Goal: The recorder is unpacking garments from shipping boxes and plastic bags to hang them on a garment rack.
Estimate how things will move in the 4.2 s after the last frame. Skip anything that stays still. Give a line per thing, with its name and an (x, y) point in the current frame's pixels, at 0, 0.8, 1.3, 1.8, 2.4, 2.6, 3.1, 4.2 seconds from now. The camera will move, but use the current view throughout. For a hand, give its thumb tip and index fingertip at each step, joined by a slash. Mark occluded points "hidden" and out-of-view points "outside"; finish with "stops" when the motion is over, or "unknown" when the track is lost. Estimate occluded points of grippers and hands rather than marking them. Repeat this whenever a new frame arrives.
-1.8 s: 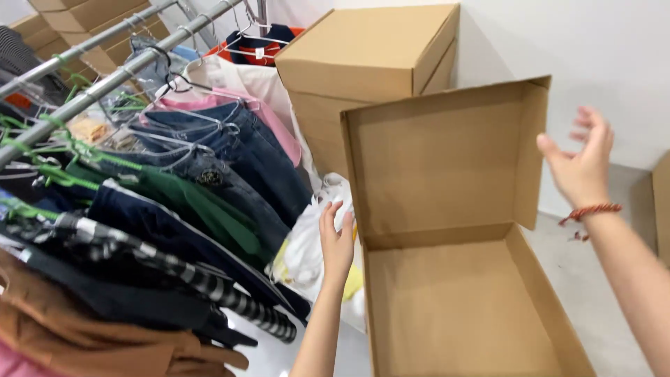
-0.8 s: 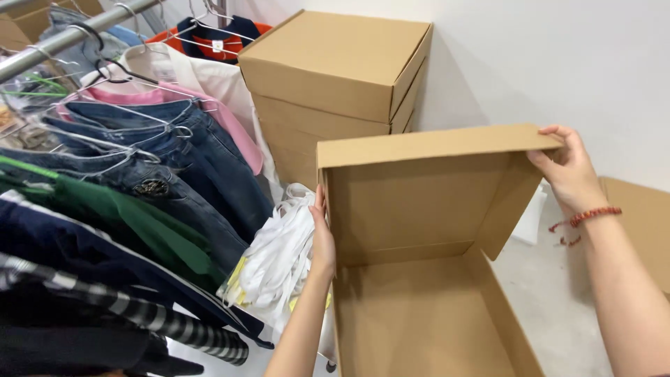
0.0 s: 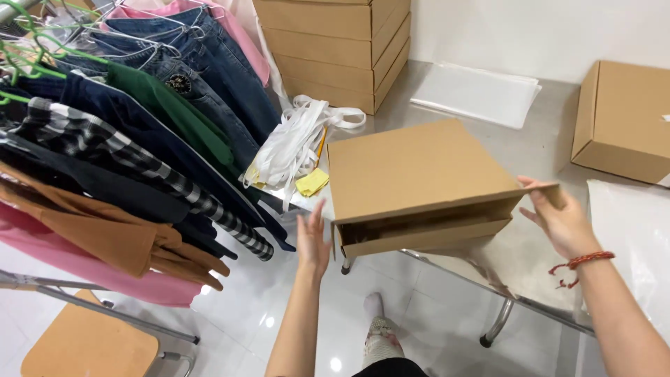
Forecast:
empty brown cardboard box: (419, 188) (432, 179) (425, 112) (403, 69) (410, 77) (411, 78) (309, 60) outside
left hand: (299, 214)/(326, 198) (321, 213)/(338, 198) (305, 105)/(316, 102) (294, 38)/(311, 51) (323, 83)/(313, 72) (322, 81)/(315, 83) (170, 83)/(193, 89) outside
right hand: (536, 192)/(524, 184) (544, 200)/(538, 183) (544, 85)/(536, 72) (534, 15)/(507, 29) (492, 58)/(507, 27) (491, 60)/(501, 31) (410, 93)/(422, 12) outside

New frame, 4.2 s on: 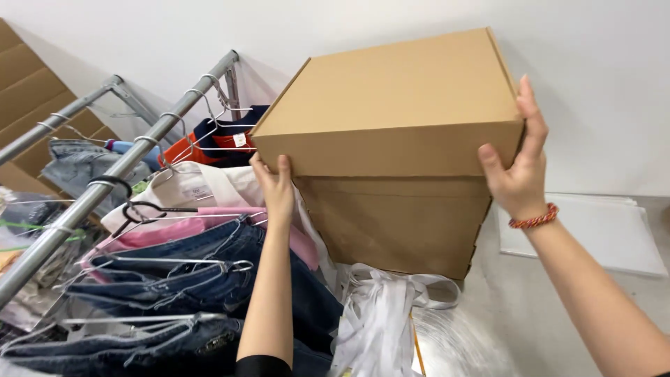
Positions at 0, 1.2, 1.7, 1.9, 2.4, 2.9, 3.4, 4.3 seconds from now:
left hand: (284, 158)/(268, 149) (371, 205)/(332, 188) (384, 219)/(339, 197) (402, 241)/(358, 217) (594, 308)/(576, 293) outside outside outside
right hand: (479, 144)/(518, 98) (432, 219)/(492, 199) (435, 224)/(486, 206) (459, 242)/(483, 220) outside outside outside outside

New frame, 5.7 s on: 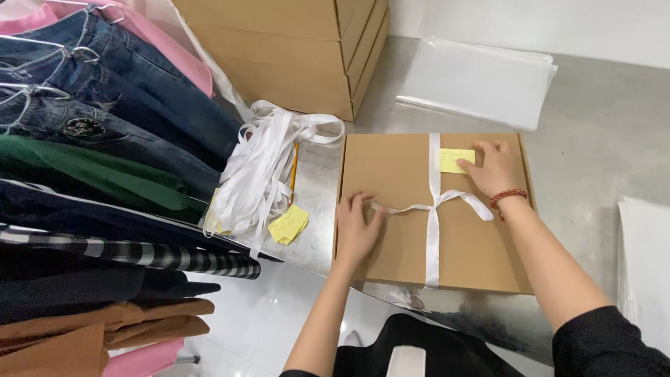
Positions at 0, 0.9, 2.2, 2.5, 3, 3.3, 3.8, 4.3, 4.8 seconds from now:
brown cardboard garment box: (434, 212) (434, 212) (434, 212) (434, 212) (434, 212) (434, 212) (434, 212) (444, 199) (442, 195)
white ribbon: (433, 206) (451, 186) (433, 211) (447, 198) (505, 245) (411, 186) (433, 204) (433, 204) (424, 184)
yellow sticky note: (456, 160) (491, 143) (288, 213) stops
left hand: (383, 210)/(373, 198) (461, 214)/(451, 190) (383, 197)/(388, 189) (449, 164)/(456, 160) (387, 149)/(399, 141) (410, 238)/(423, 228) (412, 358)/(418, 341) (385, 315)/(392, 299) (423, 225)/(434, 199)
right hand: (459, 165)/(473, 149) (499, 154)/(510, 132) (437, 185)/(441, 186) (437, 212)/(448, 215) (511, 240)/(526, 227) (582, 317)/(587, 303) outside/(573, 375) (505, 267)/(483, 279) (504, 236)/(488, 265)

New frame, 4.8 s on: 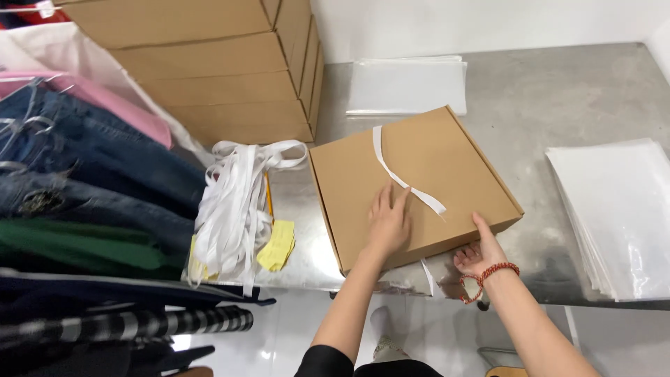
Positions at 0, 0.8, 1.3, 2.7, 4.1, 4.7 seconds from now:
brown cardboard garment box: (414, 188) (487, 203) (483, 160) (424, 167) stops
white ribbon: (396, 178) (353, 155) (356, 250) outside outside outside
left hand: (406, 216)/(408, 189) (335, 163)/(332, 161) (333, 196)/(334, 198) outside outside outside
right hand: (477, 207)/(472, 241) (598, 207)/(581, 212) (561, 186)/(543, 193) outside outside outside

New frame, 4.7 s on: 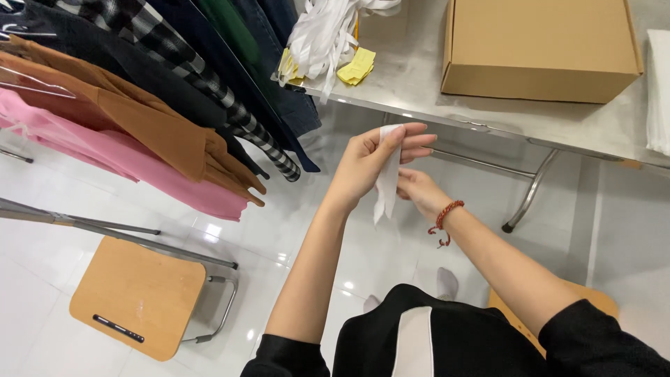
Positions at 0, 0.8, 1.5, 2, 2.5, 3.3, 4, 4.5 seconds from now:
brown cardboard garment box: (539, 47) (539, 47) (539, 47) (539, 47) (539, 47) (539, 47) (539, 47) outside
white ribbon: (388, 173) (300, 158) (296, 42) (307, 2) (313, 33) hidden hidden hidden
left hand: (403, 128)/(423, 126) (305, 141)/(321, 138) (301, 42)/(300, 46) (304, 31)/(307, 41) (300, 46)/(294, 50) (314, 42)/(301, 33) (440, 104)/(432, 105) (437, 89)/(420, 91)
right hand: (388, 177)/(385, 171) (337, 131)/(337, 128) (306, 27)/(290, 22) outside (329, 10)/(327, 0) (379, 18)/(382, 3) (560, 116)/(556, 118) (625, 60)/(626, 67)

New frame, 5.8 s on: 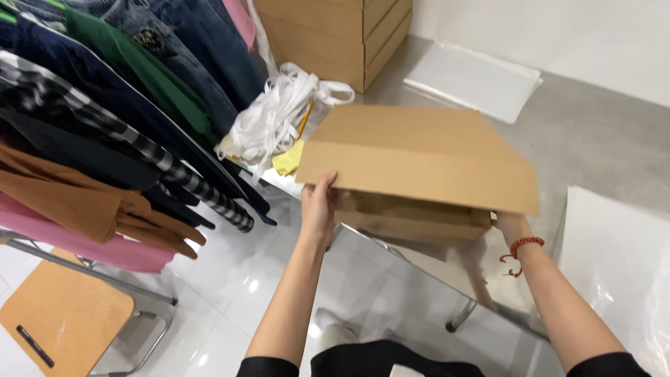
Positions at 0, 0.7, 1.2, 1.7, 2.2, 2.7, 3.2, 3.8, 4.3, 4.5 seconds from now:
brown cardboard garment box: (417, 168) (410, 123) (398, 139) stops
clear plastic bag with rolled pink garment: hidden (387, 130) (382, 150) (378, 148) (386, 123) (389, 112) (391, 207) (392, 233) (393, 213) (401, 213)
left hand: (333, 172)/(330, 170) (337, 31)/(341, 28) (357, 191)/(339, 154) (332, 190)/(339, 156) (329, 159)/(314, 119) (325, 118)/(318, 98) (317, 234)/(316, 206) (326, 289)/(303, 257) (414, 311)/(420, 300) (412, 308)/(417, 303)
right hand: (485, 192)/(489, 183) (482, 86)/(483, 89) (433, 159)/(447, 125) (439, 186)/(434, 151) (463, 128)/(472, 110) (499, 112)/(496, 97) (509, 227)/(500, 205) (491, 316)/(475, 312) (454, 294)/(457, 290) (455, 299)/(456, 299)

